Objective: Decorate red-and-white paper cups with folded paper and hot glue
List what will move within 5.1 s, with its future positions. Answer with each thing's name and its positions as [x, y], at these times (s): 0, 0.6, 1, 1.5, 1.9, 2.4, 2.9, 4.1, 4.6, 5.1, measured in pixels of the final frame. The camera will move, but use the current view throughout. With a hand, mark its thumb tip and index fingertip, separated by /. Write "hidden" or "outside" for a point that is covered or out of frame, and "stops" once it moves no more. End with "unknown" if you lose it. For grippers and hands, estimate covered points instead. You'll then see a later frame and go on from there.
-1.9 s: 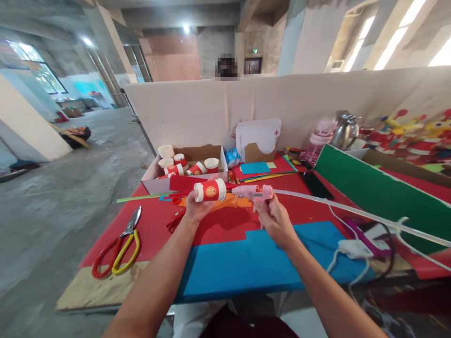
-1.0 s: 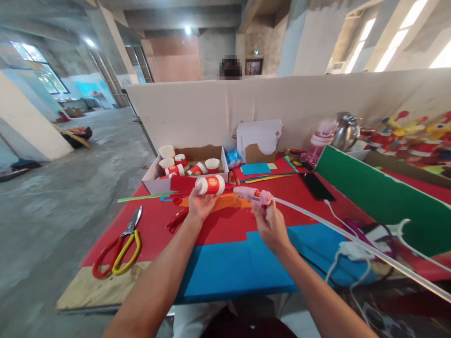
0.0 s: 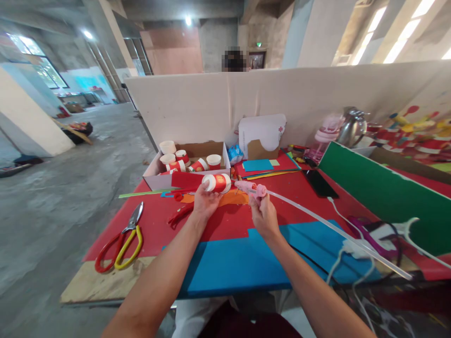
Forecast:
pink hot glue gun: [253, 190] [251, 194] [249, 192] [248, 194] [249, 191] [249, 190] [248, 191] [248, 192] [258, 188] [266, 188]

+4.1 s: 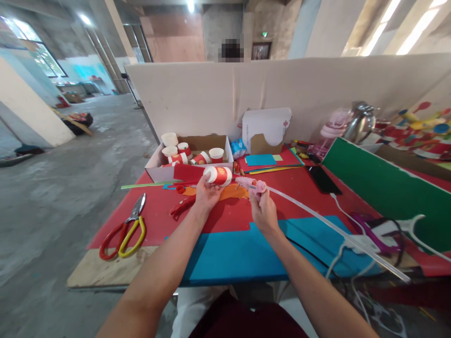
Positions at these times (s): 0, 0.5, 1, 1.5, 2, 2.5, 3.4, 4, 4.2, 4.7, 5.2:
red-and-white paper cup: [218, 176] [217, 174] [220, 176] [232, 181] [238, 186] [251, 179] [246, 183] [245, 187] [240, 190] [207, 188] [185, 190]
pink hot glue gun: [254, 185] [263, 181] [272, 181] [280, 181] stops
left hand: [210, 173]/[213, 170] [209, 172]/[213, 171] [212, 173]/[214, 170] [232, 186]/[221, 166] [237, 189]/[231, 169] [222, 181]/[219, 171] [234, 184]/[231, 187] [231, 185]/[227, 168] [249, 204]/[242, 170] [204, 181]/[195, 168] unknown
right hand: [251, 192]/[253, 189] [260, 186]/[262, 186] unknown

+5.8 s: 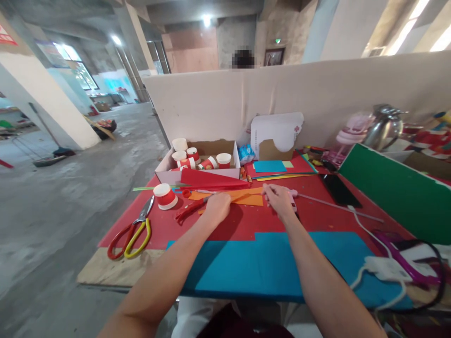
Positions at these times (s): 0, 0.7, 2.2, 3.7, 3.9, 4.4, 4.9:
folded orange paper strip: [245, 193] [243, 188] [271, 185] stops
left hand: [225, 203]/[230, 206] [229, 196]/[233, 197] [257, 221]/[248, 215] [227, 218]/[240, 215] [208, 218]/[221, 203] [227, 208]/[240, 202] [241, 207]/[253, 201]
right hand: [262, 185]/[265, 195] [252, 193]/[253, 191] [288, 175]/[287, 187] [283, 176]/[283, 187] [281, 176]/[282, 188] [283, 175]/[283, 188] [285, 176]/[284, 188]

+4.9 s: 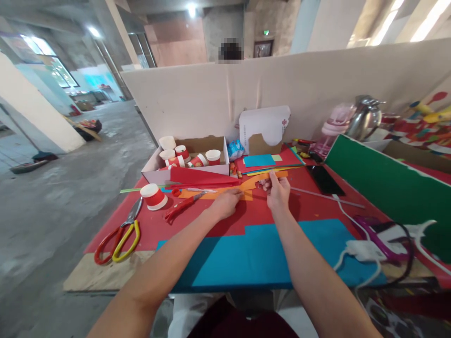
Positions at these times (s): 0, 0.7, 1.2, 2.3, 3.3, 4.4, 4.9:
folded orange paper strip: [257, 178] [255, 179] [252, 181] [223, 192] [220, 195] [226, 190] [229, 186]
orange paper strips: [225, 193] [230, 207] [230, 210] [214, 206] [215, 204] [223, 196] [226, 188]
left hand: [231, 201]/[243, 195] [220, 206]/[235, 201] [219, 202]/[231, 202] [199, 210]/[212, 203] [200, 209]/[208, 210] [215, 198]/[215, 200] [223, 194]/[228, 194]
right hand: [271, 169]/[271, 180] [270, 168]/[270, 180] [265, 169]/[268, 180] [235, 203]/[238, 198] [238, 196]/[234, 198] [233, 195]/[233, 193] [247, 189]/[240, 187]

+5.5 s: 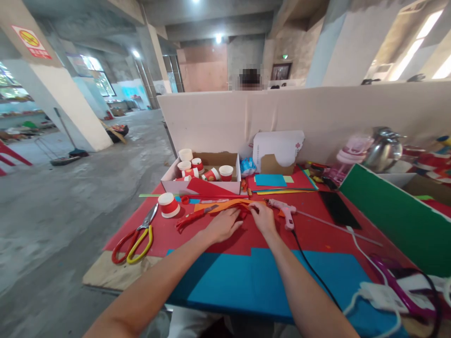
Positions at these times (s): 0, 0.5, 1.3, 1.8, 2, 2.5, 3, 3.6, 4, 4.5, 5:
left hand: [242, 222]/[241, 212] [251, 228]/[249, 214] [239, 234]/[236, 216] [251, 244]/[251, 223] [246, 237]/[249, 224] [250, 262]/[252, 236] [223, 240]/[216, 223] [237, 238]/[238, 228] [239, 237]/[238, 233] [233, 226]/[233, 231] [151, 315]/[168, 317]
right hand: [251, 207]/[246, 208] [251, 208]/[247, 208] [254, 208]/[248, 206] [259, 214]/[249, 203] [263, 210]/[253, 198] [265, 207]/[255, 205] [263, 208]/[253, 207] [261, 209]/[251, 208] [261, 211]/[251, 210] stops

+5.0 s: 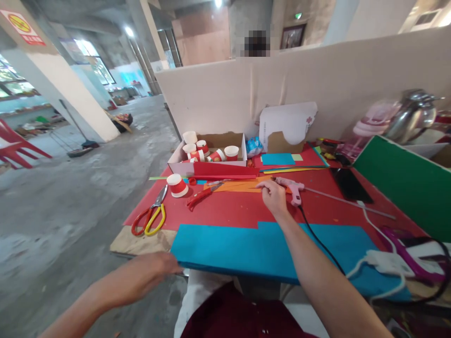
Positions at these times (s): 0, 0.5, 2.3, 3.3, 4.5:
pink hot glue gun: [293, 188] [293, 188] [293, 188] [293, 188] [306, 189]
left hand: [172, 273]/[186, 275] [238, 212]/[251, 209] unknown
right hand: [266, 189]/[257, 189] [266, 189]/[257, 190] [265, 190]/[255, 189] [246, 199]/[248, 206] [301, 194]/[309, 194]

